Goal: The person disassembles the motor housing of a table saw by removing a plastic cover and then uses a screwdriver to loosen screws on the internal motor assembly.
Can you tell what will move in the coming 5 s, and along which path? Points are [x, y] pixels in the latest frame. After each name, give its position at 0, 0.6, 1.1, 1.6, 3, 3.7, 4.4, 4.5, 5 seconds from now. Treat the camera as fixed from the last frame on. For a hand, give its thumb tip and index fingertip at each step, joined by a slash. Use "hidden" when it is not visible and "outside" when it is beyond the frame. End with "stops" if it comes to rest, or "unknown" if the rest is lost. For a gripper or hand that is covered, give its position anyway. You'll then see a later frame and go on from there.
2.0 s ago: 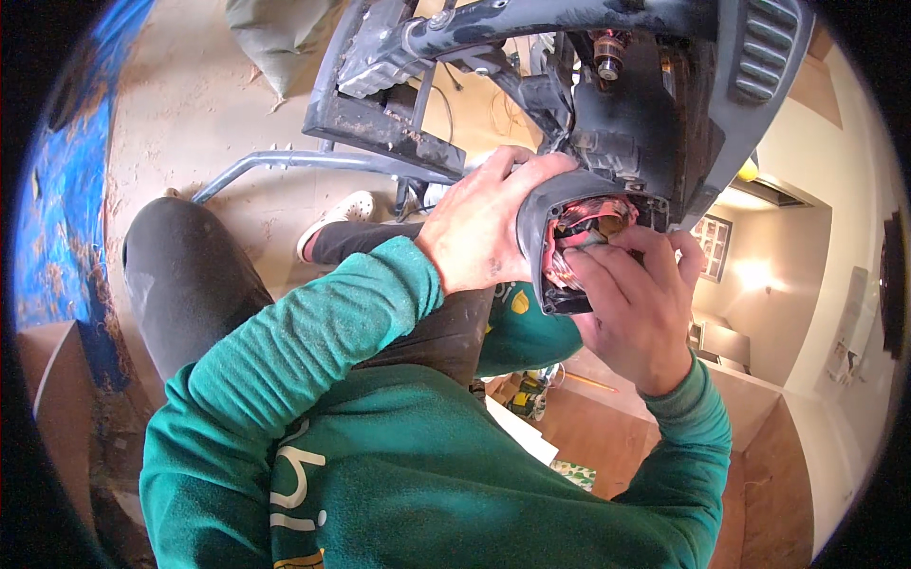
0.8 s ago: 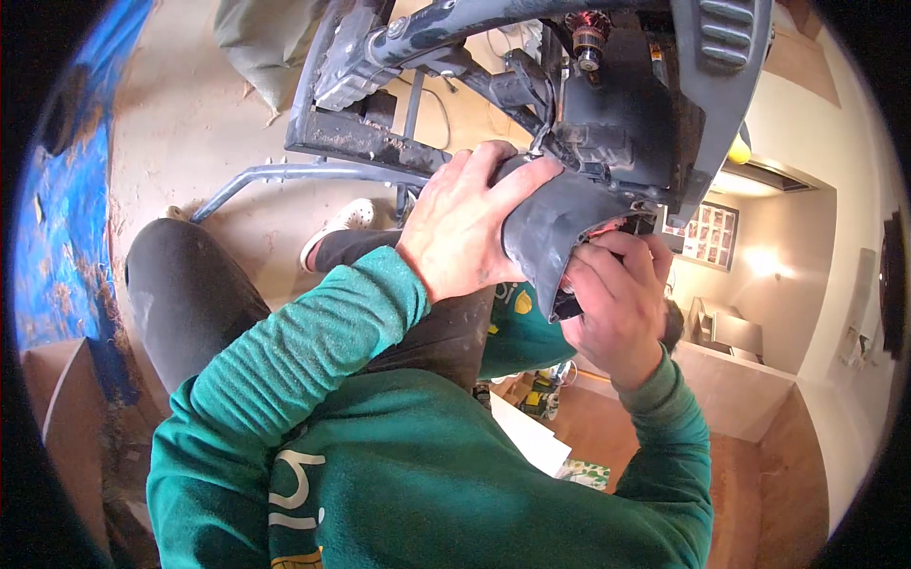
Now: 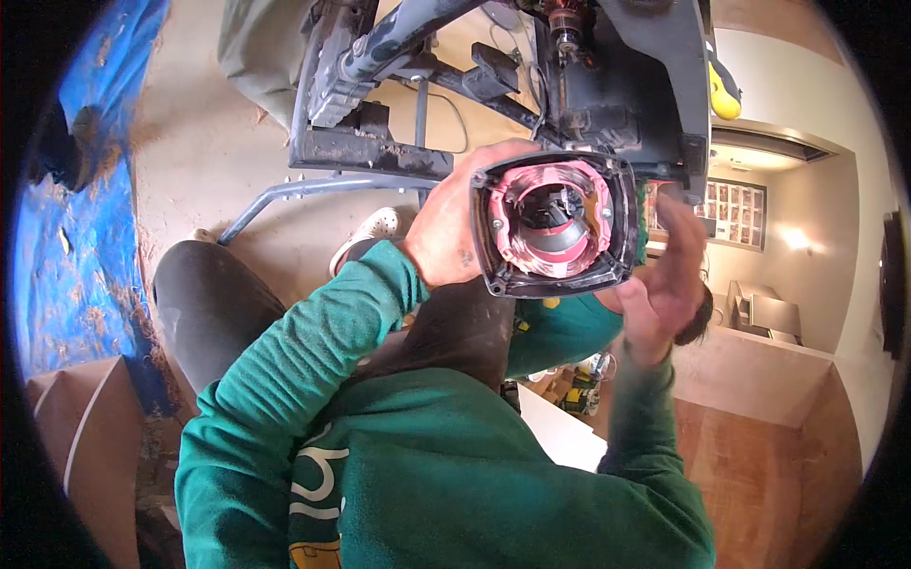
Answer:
dark gray motor housing: [552, 223] [511, 235] [508, 255] [536, 198] [551, 221] [552, 237] [534, 239] [532, 239] [531, 200]
left hand: [531, 248]/[532, 159] [513, 252]/[518, 157] [495, 262]/[527, 182] [506, 258]/[525, 208] [510, 259]/[541, 206] [529, 258]/[549, 208] [523, 260]/[549, 193] [522, 261]/[549, 193] [484, 308]/[491, 163]
right hand: [612, 291]/[655, 205] [596, 212]/[537, 172] [570, 230]/[519, 186] [601, 210]/[549, 171] [604, 228]/[558, 185] [590, 233]/[544, 202] [619, 227]/[580, 191] [619, 229]/[580, 193] [613, 217]/[575, 177]

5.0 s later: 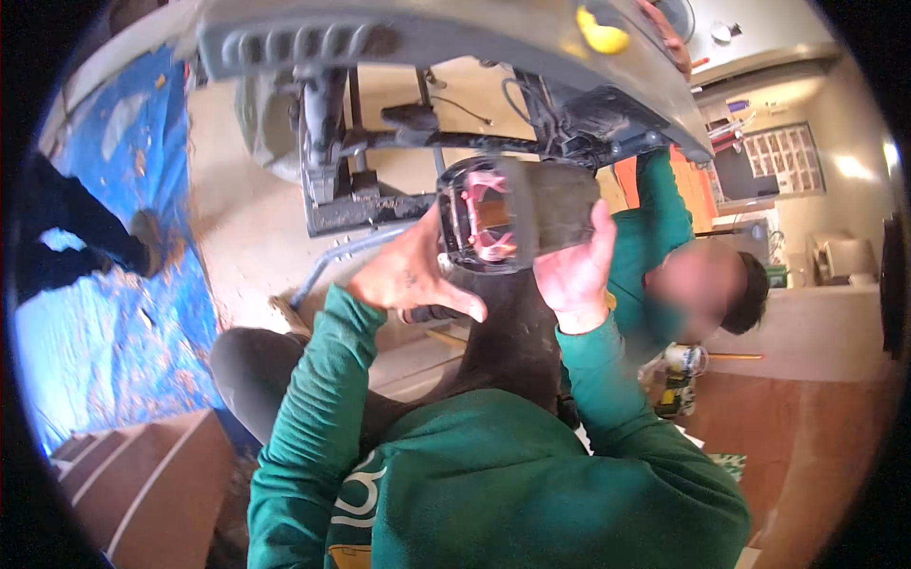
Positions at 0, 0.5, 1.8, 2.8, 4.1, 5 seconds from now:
dark gray motor housing: [515, 212] [454, 255] [426, 186] [459, 191] [459, 205] [455, 203]
yellow and black screwdriver: [601, 28] [601, 28] [601, 28] [871, 250] [719, 169] [723, 170]
left hand: [484, 322]/[474, 190] [353, 242]/[414, 226] [447, 244]/[392, 160] [483, 234]/[439, 140] [468, 225]/[463, 149] [463, 237]/[458, 155]
right hand: [607, 204]/[560, 176] [459, 298]/[525, 216] [495, 227]/[553, 155] unknown

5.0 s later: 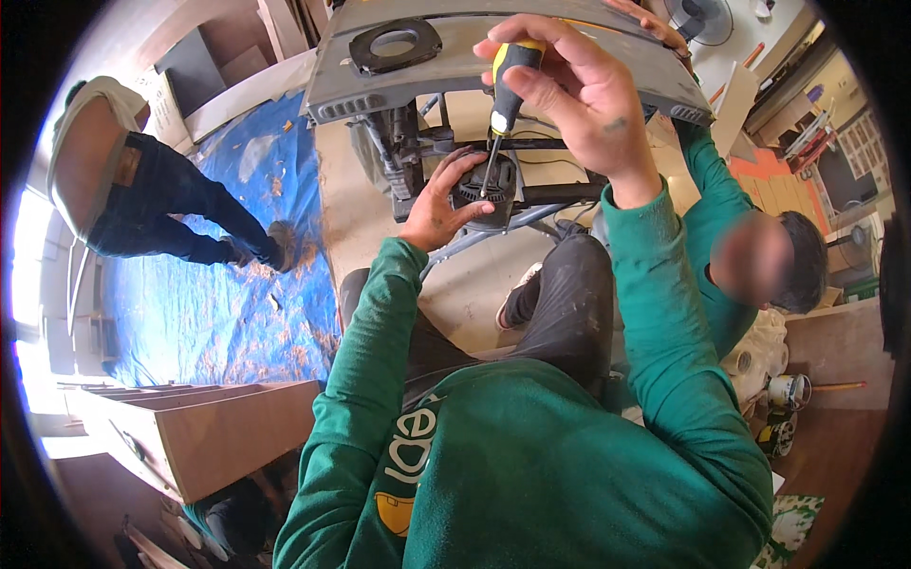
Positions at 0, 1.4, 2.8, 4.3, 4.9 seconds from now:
yellow and black screwdriver: [510, 88] [476, 92] [485, 90] [501, 87] [507, 100]
left hand: [493, 213]/[481, 156] [496, 213]/[483, 159] [493, 213]/[478, 161] [493, 212]/[480, 164] [500, 206]/[485, 181]
right hand: [507, 75]/[499, 32] [496, 18]/[447, 58] [501, 27]/[458, 71] [507, 21]/[474, 47] [532, 17]/[480, 62]

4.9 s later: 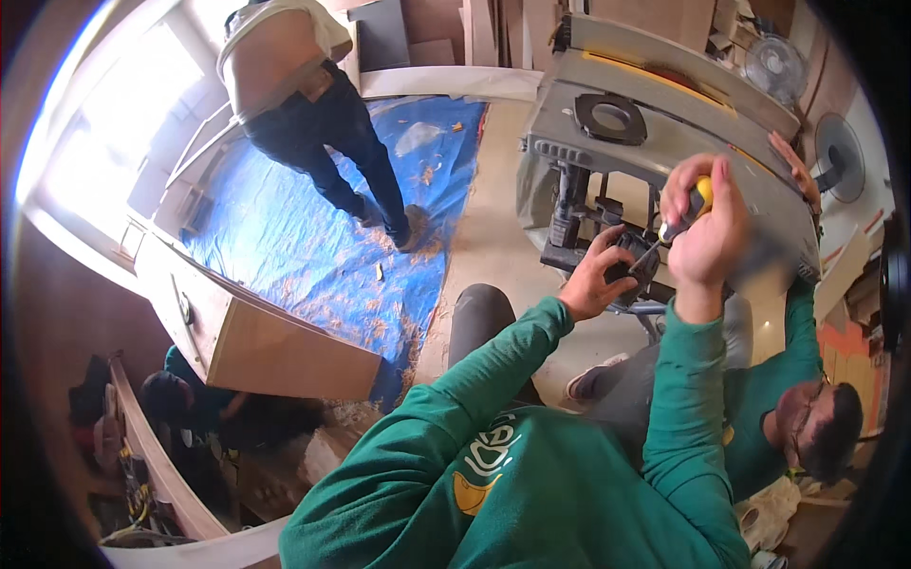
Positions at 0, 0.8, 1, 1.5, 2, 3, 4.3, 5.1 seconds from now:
yellow and black screwdriver: [688, 209] [688, 202] [689, 214] [661, 168] [688, 193] [687, 208] [684, 215] [706, 214]
left hand: [632, 286]/[630, 260] [631, 280]/[630, 260] [634, 283]/[633, 261] [627, 280]/[624, 261] [624, 282]/[623, 259] [627, 284]/[626, 241] [624, 282]/[621, 262] [622, 277]/[614, 262]
right hand: [727, 158]/[682, 173] [738, 150]/[699, 169] [730, 164]/[694, 177] [673, 140]/[649, 124] [668, 176]/[675, 157] [673, 209]/[688, 158] [687, 215]/[687, 183] [685, 221]/[717, 173]

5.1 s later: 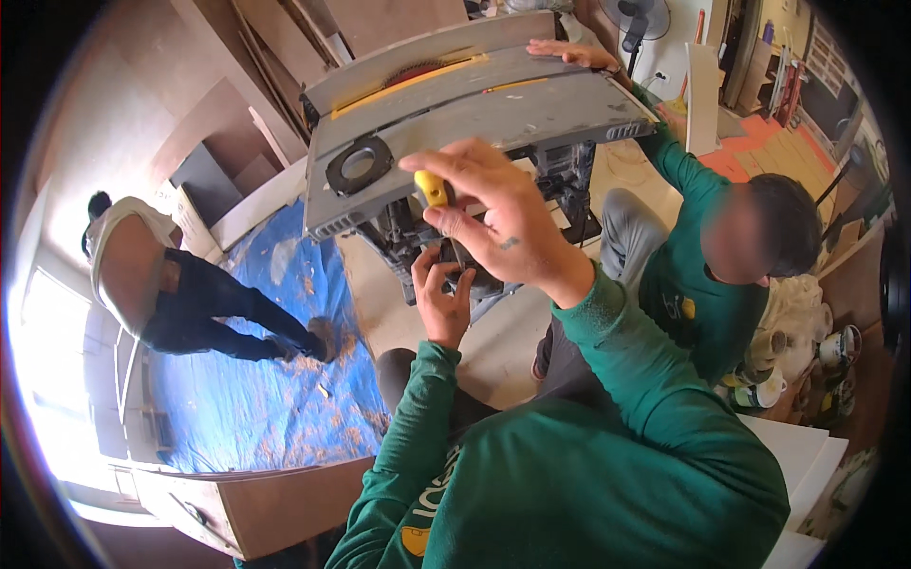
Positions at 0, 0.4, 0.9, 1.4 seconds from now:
right hand: [430, 216]/[413, 161] [416, 227]/[411, 181] [429, 208]/[405, 180] [434, 202]/[429, 150]

